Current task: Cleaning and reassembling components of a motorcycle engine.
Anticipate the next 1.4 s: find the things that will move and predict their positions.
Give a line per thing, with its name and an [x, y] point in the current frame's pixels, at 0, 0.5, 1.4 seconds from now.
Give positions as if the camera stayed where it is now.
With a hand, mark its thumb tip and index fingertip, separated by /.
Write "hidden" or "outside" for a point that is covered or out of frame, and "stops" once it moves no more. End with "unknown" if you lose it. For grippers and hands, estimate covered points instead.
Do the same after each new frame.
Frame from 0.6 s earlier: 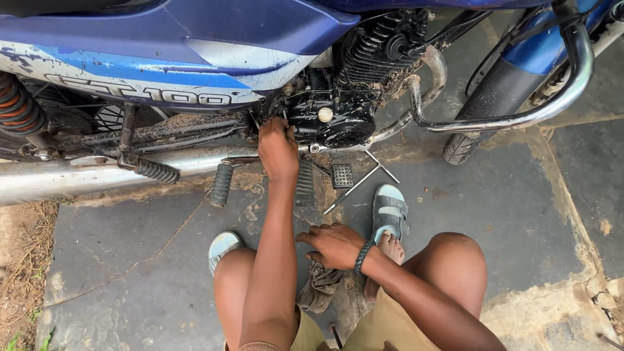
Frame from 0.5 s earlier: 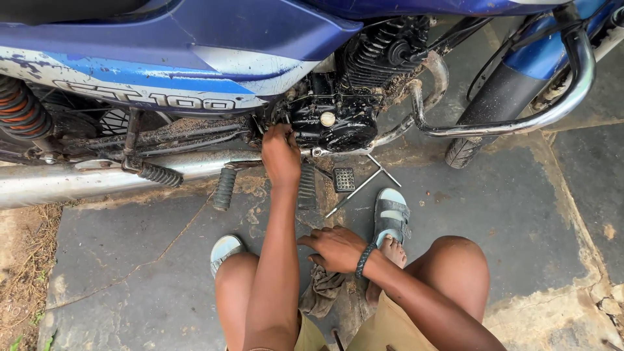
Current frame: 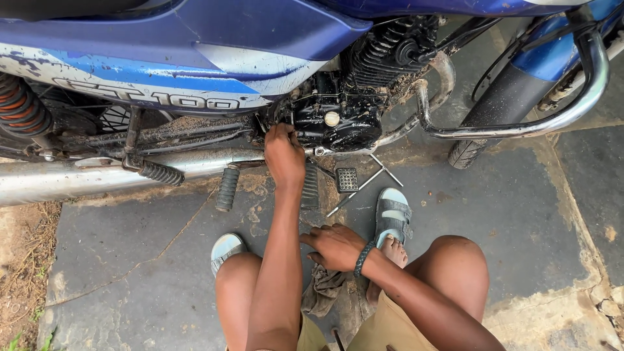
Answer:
left hand: [290, 136]/[290, 128] [287, 127]/[285, 119] [286, 135]/[281, 110]
right hand: [313, 260]/[300, 239] [313, 259]/[302, 238] [333, 233]/[331, 225]

